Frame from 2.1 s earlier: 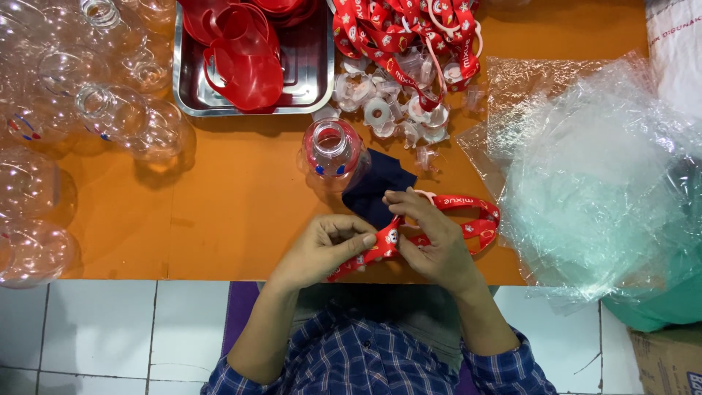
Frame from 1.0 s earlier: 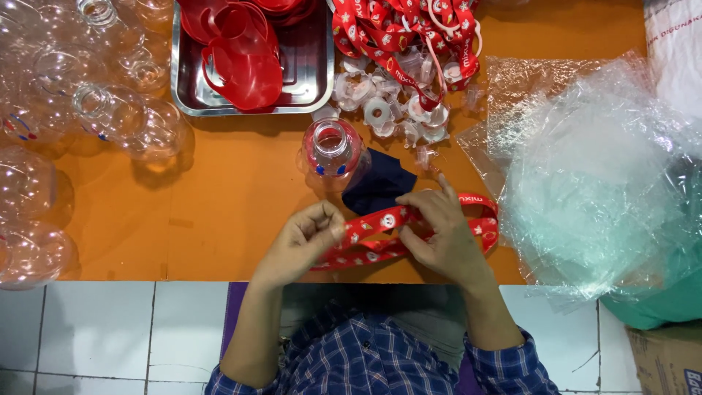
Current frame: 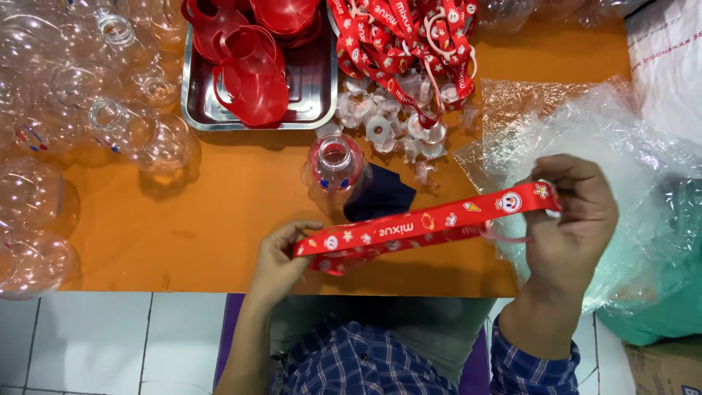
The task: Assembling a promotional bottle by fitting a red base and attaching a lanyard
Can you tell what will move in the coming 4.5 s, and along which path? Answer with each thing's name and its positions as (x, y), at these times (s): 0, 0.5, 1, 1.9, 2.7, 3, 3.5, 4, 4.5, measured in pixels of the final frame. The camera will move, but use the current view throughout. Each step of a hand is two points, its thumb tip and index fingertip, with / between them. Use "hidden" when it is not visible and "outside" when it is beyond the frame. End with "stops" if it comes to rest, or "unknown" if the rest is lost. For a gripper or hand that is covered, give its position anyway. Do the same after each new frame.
red printed lanyard with pink ring: (417, 228) (390, 242) (382, 229) (362, 266) (381, 215) (416, 215) (410, 234) (381, 248) (365, 254)
left hand: (312, 250)/(320, 228) (395, 264)/(401, 220) (339, 210)/(342, 216) (389, 260)/(394, 256) (231, 215)/(245, 204) (308, 257)/(306, 247) (292, 235)/(286, 197) (346, 218)/(344, 219) (320, 180)/(314, 180)
right hand: (527, 189)/(541, 168) (383, 259)/(375, 191) (464, 220)/(464, 216) (408, 259)/(394, 170) (536, 145)/(528, 170) (586, 117)/(565, 144) (491, 150)/(475, 166) (386, 190)/(384, 195) (350, 167)/(362, 172)

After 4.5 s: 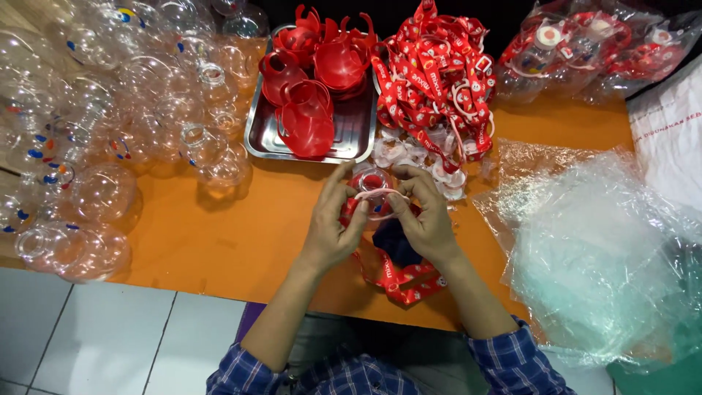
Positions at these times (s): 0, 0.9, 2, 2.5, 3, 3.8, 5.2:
red printed lanyard with pink ring: (395, 269) (398, 264) (391, 268) (393, 269) (390, 270) (397, 277) (414, 289)
clear snowman bottle with red base: (373, 194) (374, 195) (372, 205) (372, 205) (372, 205) (376, 212) (419, 223)
left hand: (365, 201)/(359, 201) (371, 193)/(367, 196) (341, 184)/(337, 199) (348, 189)/(342, 201) (351, 189)/(344, 200) (390, 250)/(356, 175) (384, 223)/(376, 223)
right hand: (390, 194)/(397, 200) (393, 190)/(389, 192) (397, 184)/(396, 196) (398, 200)/(395, 206) (396, 192)/(393, 197) (413, 185)/(400, 194) (403, 234)/(413, 188)

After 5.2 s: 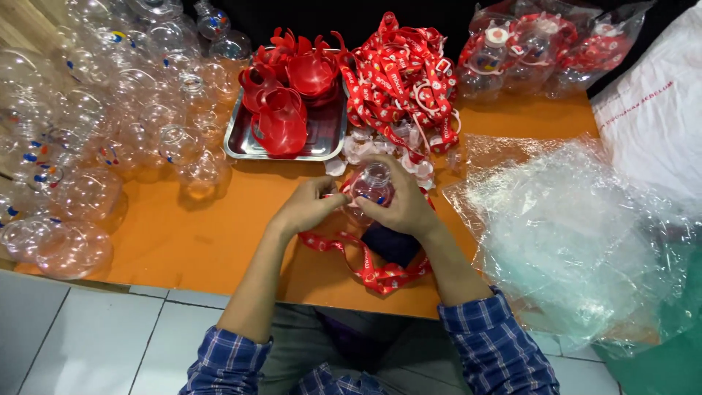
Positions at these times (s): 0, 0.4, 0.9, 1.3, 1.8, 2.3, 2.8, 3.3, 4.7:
red printed lanyard with pink ring: (373, 261) (376, 264) (367, 263) (364, 251) (354, 220) (346, 201) (340, 209) (343, 210) (360, 211)
clear snowman bottle with red base: (371, 191) (372, 198) (360, 186) (352, 186) (356, 185) (352, 183) (357, 188) (357, 188) (342, 184)
left hand: (344, 200)/(339, 202) (337, 193)/(336, 201) (346, 176)/(347, 176) (336, 174)/(335, 176) (291, 176)/(296, 162) (263, 171)/(276, 165) (272, 172)/(287, 169) (289, 157)/(293, 152) (356, 205)/(341, 156)
right hand: (355, 202)/(362, 158) (354, 212)/(359, 164) (350, 221)/(366, 150) (364, 204)/(366, 173) (395, 191)/(388, 170) (417, 175)/(404, 166) (426, 168)/(412, 159) (405, 180)/(391, 174) (420, 159)/(421, 156)

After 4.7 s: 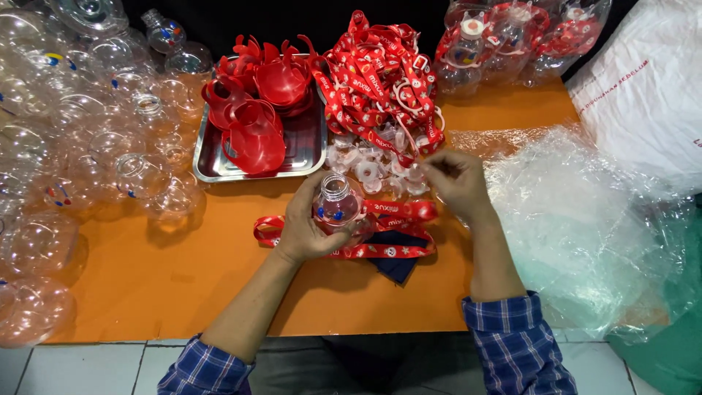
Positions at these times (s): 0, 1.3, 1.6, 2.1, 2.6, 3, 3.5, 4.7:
red printed lanyard with pink ring: (362, 234) (370, 231) (367, 232) (364, 234) (354, 238) stops
clear snowman bottle with red base: (337, 204) (360, 200) stops
translucent white bottle cap: hidden hidden (429, 165) (465, 140) (387, 182) (359, 180) (350, 183) (354, 179)
left hand: (357, 227)/(334, 174) (377, 219)/(355, 167) stops
right hand: (418, 167)/(418, 164) (430, 162)/(433, 151) (434, 169)/(431, 156) (466, 152)/(468, 151) (401, 181)/(387, 161) (376, 178)/(351, 162) (360, 197)/(338, 164) (350, 197)/(341, 140)

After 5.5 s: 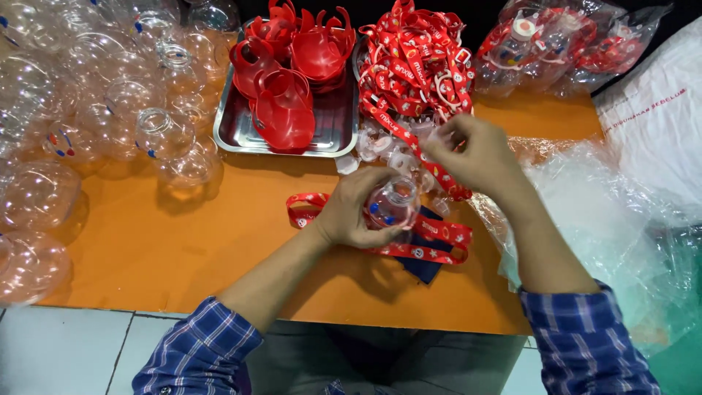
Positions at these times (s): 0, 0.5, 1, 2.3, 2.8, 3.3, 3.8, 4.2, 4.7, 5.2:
red printed lanyard with pink ring: (393, 236) (397, 233) (396, 232) (368, 242) (370, 243) (369, 242) (369, 244) (372, 244) (377, 244) (380, 240)
clear snowman bottle with red base: (393, 206) (380, 203) (378, 204) (383, 208) (383, 208) (386, 206) stops
translucent white bottle cap: (441, 205) (441, 205) (435, 193) (391, 187) (387, 190) (392, 186) (393, 189) (394, 188) (397, 188) (402, 181)
left hand: (403, 234)/(400, 173) (392, 231)/(390, 175) (393, 232)/(384, 175) (401, 234)/(390, 175) (396, 236)/(390, 177) (397, 226)/(390, 169) (396, 230)/(390, 173) (399, 226)/(395, 173) stops
right hand: (424, 151)/(437, 141) (433, 173)/(437, 168) (428, 208)/(431, 192) (395, 203)/(397, 193) (392, 206)/(401, 197) (391, 204)/(401, 187) (390, 227)/(379, 150) (391, 207)/(378, 170) (401, 217)/(375, 153) (398, 206)/(382, 169)

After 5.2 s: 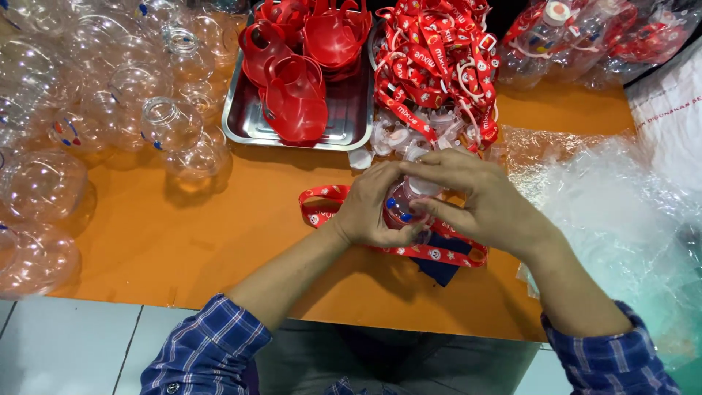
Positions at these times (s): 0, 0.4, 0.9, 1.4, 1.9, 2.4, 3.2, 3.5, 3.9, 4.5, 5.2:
red printed lanyard with pink ring: (395, 241) (393, 237) (400, 230) (399, 230) (383, 233) (392, 239) stops
clear snowman bottle with red base: (406, 203) (404, 197) (407, 183) (408, 184) (412, 198) stops
translucent white bottle cap: (423, 182) (420, 178) (408, 160) (413, 162) (427, 180) (422, 184) stops
left hand: (420, 224)/(416, 174) (426, 224)/(419, 165) (415, 195)/(417, 153) (424, 198)/(420, 157) (435, 227)/(421, 165) (424, 224)/(413, 171) (433, 226)/(420, 171) (429, 226)/(415, 171) (430, 219)/(412, 168) (420, 221)/(417, 171) (426, 222)/(417, 170)
right hand: (416, 207)/(400, 166) (404, 198)/(408, 158) (403, 218)/(423, 150) (403, 209)/(423, 158) (391, 188)/(436, 145) (401, 198)/(406, 172) (415, 201)/(405, 168) (408, 198)/(408, 164) (425, 220)/(405, 140) (415, 203)/(394, 171) (423, 222)/(418, 150)

